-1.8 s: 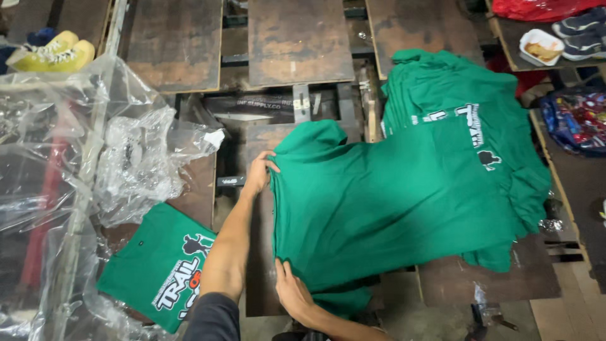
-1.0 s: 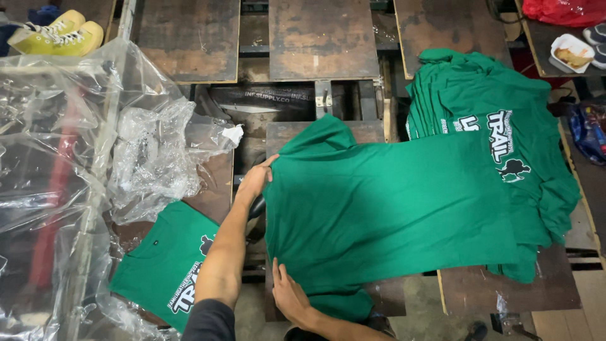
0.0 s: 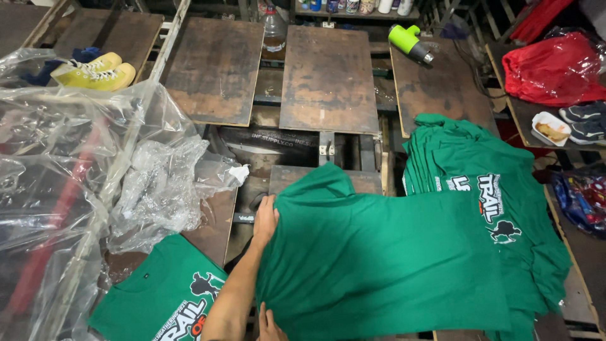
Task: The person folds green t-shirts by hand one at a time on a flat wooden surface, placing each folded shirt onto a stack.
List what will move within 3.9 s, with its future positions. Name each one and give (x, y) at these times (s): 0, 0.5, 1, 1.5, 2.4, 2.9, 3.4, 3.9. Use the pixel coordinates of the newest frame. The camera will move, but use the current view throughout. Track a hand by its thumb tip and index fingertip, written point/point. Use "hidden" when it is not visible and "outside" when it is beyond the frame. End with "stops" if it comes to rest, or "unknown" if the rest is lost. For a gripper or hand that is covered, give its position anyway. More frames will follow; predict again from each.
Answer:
left hand: (275, 210)/(276, 196) (269, 208)/(270, 194) (263, 227)/(257, 227) (277, 336)/(252, 330) outside outside (328, 340)/(326, 330) (394, 337)/(396, 332)
right hand: (260, 332)/(263, 297) (254, 333)/(256, 300) (254, 339)/(250, 314) outside outside outside (349, 339)/(346, 340) (447, 311)/(427, 310)

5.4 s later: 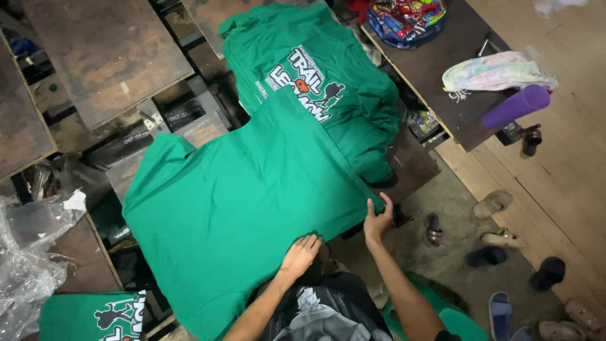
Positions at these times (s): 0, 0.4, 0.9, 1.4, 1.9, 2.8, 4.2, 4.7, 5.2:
green t-shirt: (251, 202) (250, 202) (241, 201) (233, 193) (237, 182) (229, 185) (230, 183) (234, 195) (231, 206)
left hand: (320, 246)/(320, 243) (320, 248)/(324, 244) (320, 242)/(319, 237) (186, 190)/(188, 183) (151, 175)/(136, 169) (129, 194)/(115, 205) (124, 222)/(119, 234) (138, 247)/(148, 252) (162, 252)/(152, 250)
right hand: (369, 199)/(381, 192) (372, 202)/(380, 196) (362, 192)/(359, 189) (205, 181)/(199, 180) (177, 152)/(176, 133) (145, 147)/(157, 131) (129, 161)/(125, 153) (164, 266)/(148, 241) (232, 226)/(229, 207)

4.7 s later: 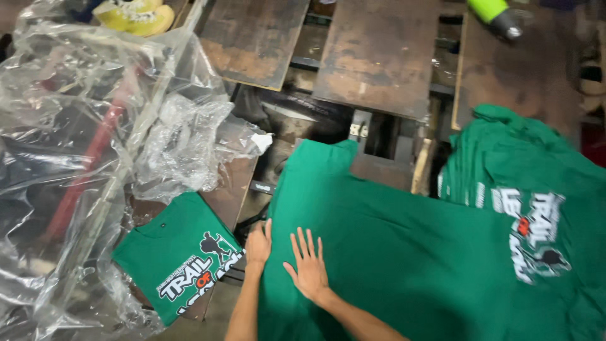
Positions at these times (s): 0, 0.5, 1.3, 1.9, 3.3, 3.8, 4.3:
green t-shirt: (383, 265) (378, 277) (381, 270) (377, 280) (379, 265) (383, 259) (386, 261)
left hand: (270, 220)/(268, 226) (290, 251)/(284, 241) outside/(288, 338) (271, 332)/(279, 331) (271, 256)/(279, 253) (284, 266)/(276, 254) (291, 238)/(278, 223)
right hand: (282, 262)/(291, 234) (361, 290)/(372, 272) outside/(331, 336) (305, 334)/(300, 327) (329, 274)/(321, 263) (329, 284)/(329, 274) (329, 257)/(331, 250)

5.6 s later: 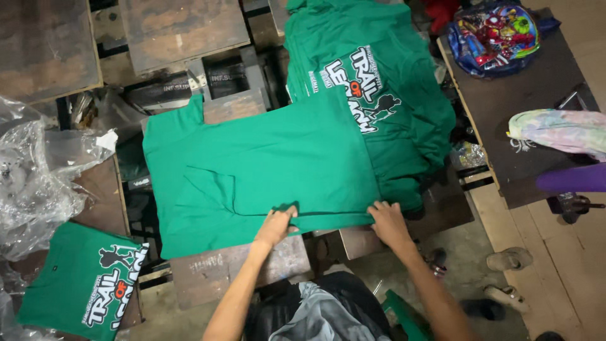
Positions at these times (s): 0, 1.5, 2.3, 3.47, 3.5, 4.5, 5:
left hand: (295, 231)/(295, 216) (228, 204)/(236, 203) (179, 241)/(165, 240) (165, 243)/(157, 244) (165, 244)/(157, 245) (203, 196)/(201, 184) (188, 169)/(185, 165)
right hand: (373, 227)/(369, 213) (254, 216)/(251, 206) (211, 226)/(216, 216) (216, 175)/(216, 164) (217, 174)/(215, 164) (236, 190)/(233, 184) (219, 175)/(224, 167)

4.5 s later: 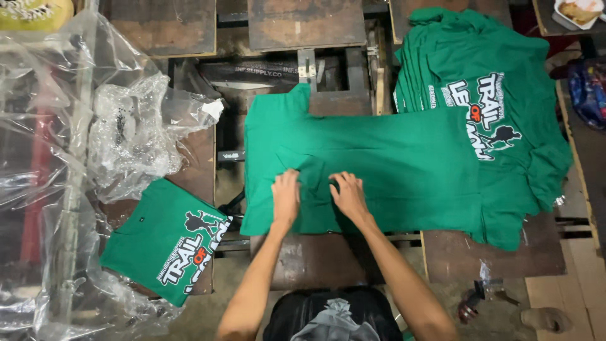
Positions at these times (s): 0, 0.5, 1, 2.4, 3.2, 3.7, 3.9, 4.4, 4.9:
left hand: (297, 185)/(299, 173) (279, 155)/(279, 150) (272, 165)/(273, 159) (276, 185)/(273, 176) (265, 105)/(250, 94) (265, 110)/(261, 103) (260, 112)/(257, 104) (262, 173)/(260, 166) (262, 188)/(259, 182)
right hand: (331, 187)/(329, 180) (312, 168)/(318, 161) (305, 184)/(308, 177) (306, 191)/(303, 189) (300, 100)/(308, 92) (303, 109)/(303, 106) (297, 114)/(301, 109) (296, 177)/(303, 167) (294, 193)/(300, 184)

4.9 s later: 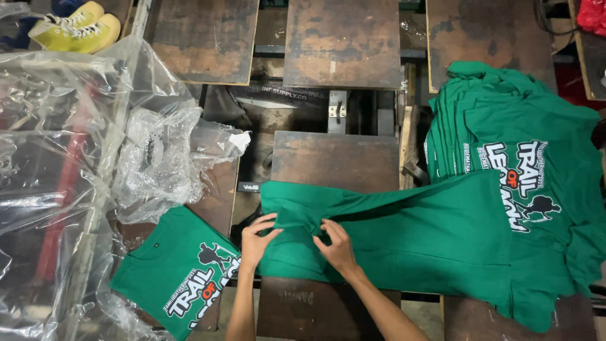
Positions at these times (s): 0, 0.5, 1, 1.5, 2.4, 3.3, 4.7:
left hand: (282, 230)/(279, 224) (280, 225)/(276, 218) (399, 206)/(397, 185) (403, 198)/(402, 184) (399, 229)/(406, 225) (372, 233)/(378, 229) (397, 205)/(395, 203)
right hand: (313, 237)/(320, 228) (324, 243)/(327, 229) (460, 186)/(453, 171) (474, 177)/(481, 169) (492, 248)/(491, 235) (497, 249)/(496, 239) (496, 219)/(497, 213)

